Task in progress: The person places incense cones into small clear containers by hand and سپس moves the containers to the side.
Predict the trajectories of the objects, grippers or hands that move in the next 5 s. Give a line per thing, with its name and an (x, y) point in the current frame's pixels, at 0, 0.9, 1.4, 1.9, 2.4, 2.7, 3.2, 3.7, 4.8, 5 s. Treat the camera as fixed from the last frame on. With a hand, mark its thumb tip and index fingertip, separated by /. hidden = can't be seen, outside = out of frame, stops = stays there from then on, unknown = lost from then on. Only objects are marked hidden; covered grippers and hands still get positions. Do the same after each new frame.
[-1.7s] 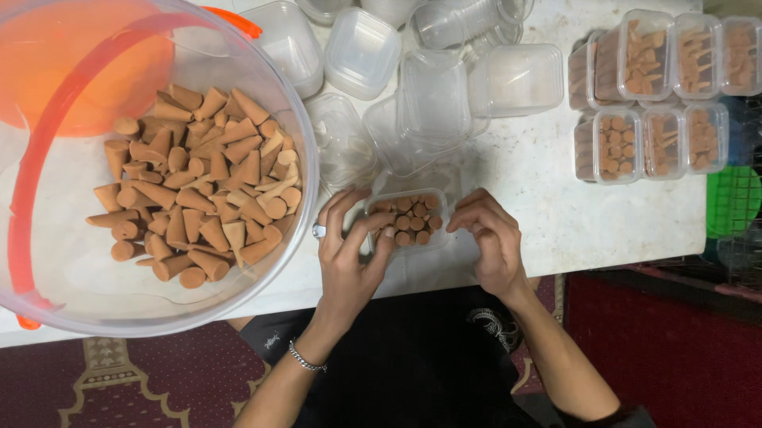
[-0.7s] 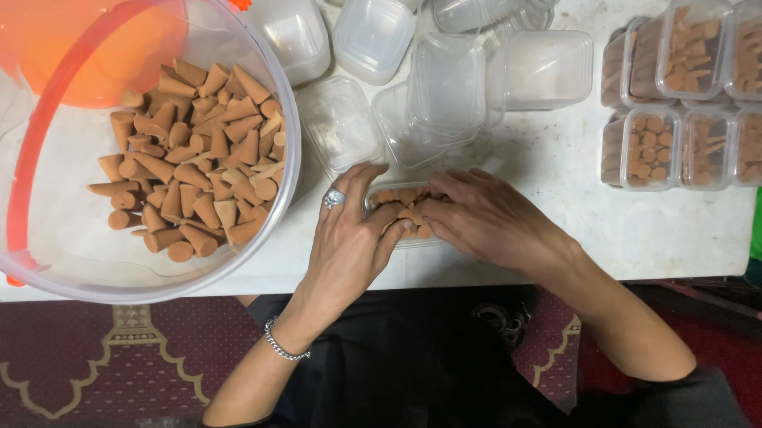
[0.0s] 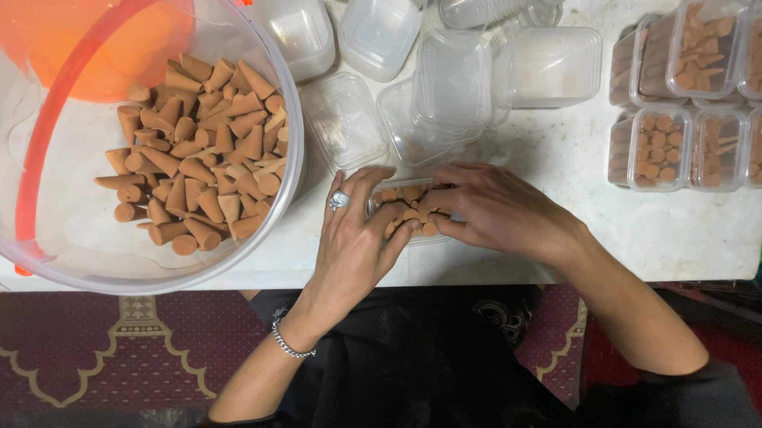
clear container of incense cones: (408, 210) (410, 212) (419, 211) (420, 211) (418, 212) (424, 210) stops
left hand: (417, 223)/(403, 214) (397, 224)/(396, 218) (409, 223)/(405, 219) (415, 213)/(408, 209) (402, 217)/(404, 207) (445, 249)/(439, 228) (441, 257)/(440, 231) (437, 255)/(436, 229) (453, 248)/(449, 231) (456, 250)/(450, 230)
right hand: (436, 215)/(446, 226) (420, 222)/(424, 222) (422, 215)/(427, 219) (428, 217)/(426, 218) (449, 202)/(447, 194) (487, 216)/(472, 209) (480, 218)/(458, 213) (502, 225)/(486, 220) (470, 229)/(465, 220) (468, 229)/(467, 220)

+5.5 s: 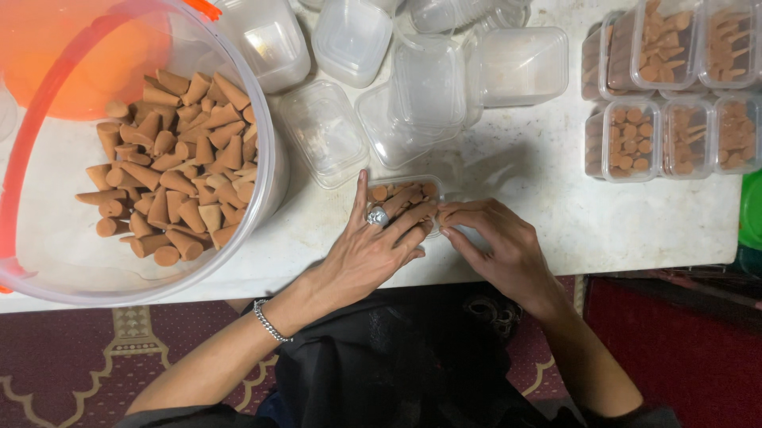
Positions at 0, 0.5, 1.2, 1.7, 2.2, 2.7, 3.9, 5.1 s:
left hand: (426, 247)/(428, 223) (421, 242)/(424, 226) (422, 237)/(407, 224) (427, 237)/(419, 223) (427, 238)/(416, 221) (427, 239)/(416, 216) (418, 206)/(422, 198) (424, 235)/(423, 230)
right hand: (442, 227)/(442, 220) (439, 233)/(433, 230) (436, 228)/(425, 222) (436, 230)/(427, 225) (427, 232)/(420, 223) (433, 230)/(429, 220) (430, 214)/(440, 210) (486, 197)/(470, 206)

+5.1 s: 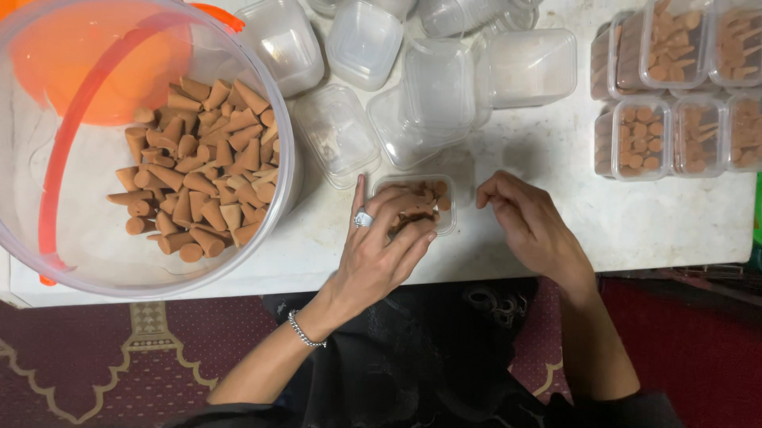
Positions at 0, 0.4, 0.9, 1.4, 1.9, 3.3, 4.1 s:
clear rectangular lid: (336, 131) (336, 131) (336, 131) (336, 131) (336, 131) (341, 132) (383, 217)
brown incense cone: hidden (481, 207) (446, 223) (441, 220) (447, 207) hidden hidden
left hand: (435, 232)/(434, 228) (445, 247)/(440, 221) (424, 229)/(435, 229) (425, 229)/(430, 227) (427, 229)/(418, 191) (354, 214)/(310, 174) (365, 278)/(320, 180)
right hand: (496, 195)/(480, 204) (469, 219)/(485, 196) (447, 232)/(447, 226) (446, 228)/(449, 231) (453, 215)/(448, 207) (354, 177)/(346, 161) (424, 253)/(432, 241)

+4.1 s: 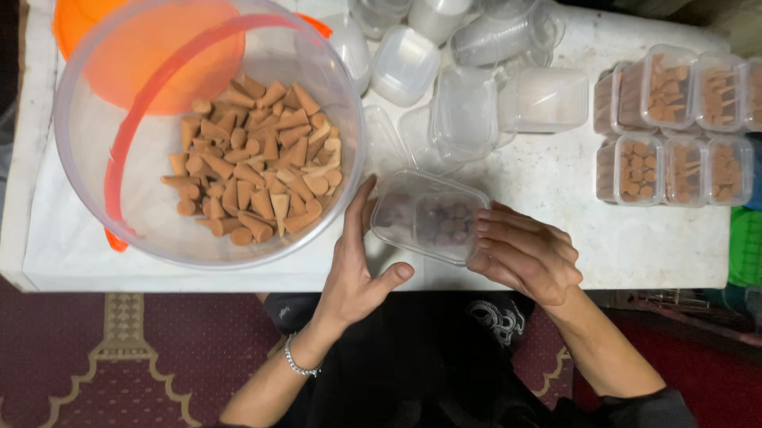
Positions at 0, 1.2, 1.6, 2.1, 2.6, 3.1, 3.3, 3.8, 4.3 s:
clear container of incense cones: (448, 224) (448, 224) (449, 223) (451, 225) (447, 226) (451, 226) (445, 225) (440, 237) (436, 241)
clear rectangular lid: (430, 216) (463, 215) (459, 217) (459, 220) (458, 222) (464, 222) (459, 222) (456, 235) (454, 240)
left hand: (416, 270)/(369, 180) (451, 257)/(402, 188) (451, 248)/(408, 183) (456, 231)/(442, 186) (453, 230)/(442, 188) (453, 229)/(411, 174) (422, 202)/(426, 178) (442, 197)/(449, 188) (435, 203)/(430, 213)
right hand: (466, 252)/(476, 241) (473, 251)/(470, 183) (466, 259)/(463, 192) (458, 251)/(465, 192) (446, 249)/(471, 193) (446, 245)/(486, 195) (446, 234)/(489, 199) (491, 228)/(483, 194) (468, 193)/(438, 190)

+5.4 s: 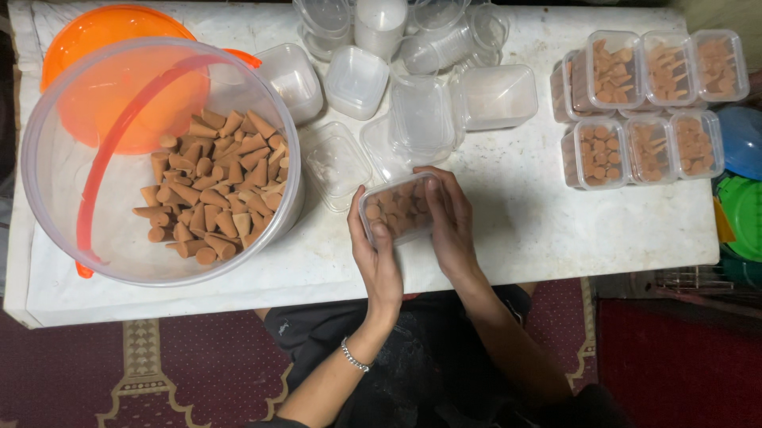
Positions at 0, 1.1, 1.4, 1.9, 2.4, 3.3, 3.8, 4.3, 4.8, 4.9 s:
clear container of incense cones: (401, 209) (420, 235) (430, 229) (432, 204) (476, 207) (627, 199) (708, 160) (746, 142) stops
clear rectangular lid: (401, 207) (420, 234) (430, 227) (432, 203) (476, 206) (628, 198) (709, 159) (747, 140) stops
left hand: (375, 219)/(359, 185) (413, 196)/(408, 181) (412, 191)/(384, 166) (403, 191)/(409, 178) (468, 176)/(466, 160) (619, 192)/(617, 152) (703, 155)/(703, 114) (698, 181)/(707, 144) (672, 181)/(672, 158) (674, 180)/(674, 157)
right hand: (433, 176)/(414, 166) (422, 197)/(414, 179) (431, 188)/(415, 183) (460, 193)/(450, 159) (491, 219)/(512, 173) (577, 213)/(639, 204) (671, 171)/(742, 165) (706, 151)/outside (696, 150)/(761, 153) (697, 152)/outside

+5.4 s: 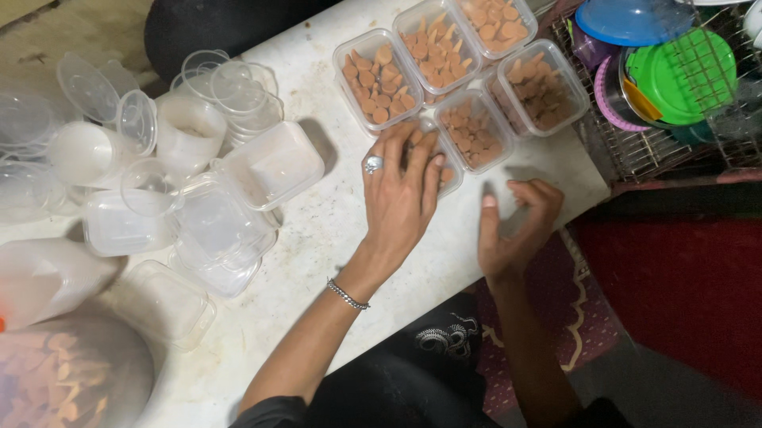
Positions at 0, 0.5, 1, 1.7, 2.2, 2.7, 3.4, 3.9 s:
lidded clear container of incense cones: (429, 164) (423, 162) (435, 171) (488, 125) stops
empty clear rectangular container: (274, 165) (274, 165) (274, 165) (274, 165) (274, 165) (274, 165) (267, 166) (243, 175)
left hand: (441, 157)/(435, 136) (420, 183)/(403, 154) (426, 201)/(397, 165) (468, 155)/(453, 120) (465, 168)/(441, 122) (336, 228)/(303, 183) (237, 244)/(201, 217) (199, 302)/(127, 273)
right hand: (489, 195)/(512, 180) (414, 210)/(445, 184) (433, 217)/(465, 197) (477, 171)/(518, 147) (473, 171)/(521, 141) (405, 190)/(408, 189) (304, 148)/(304, 136) (287, 154)/(294, 149)

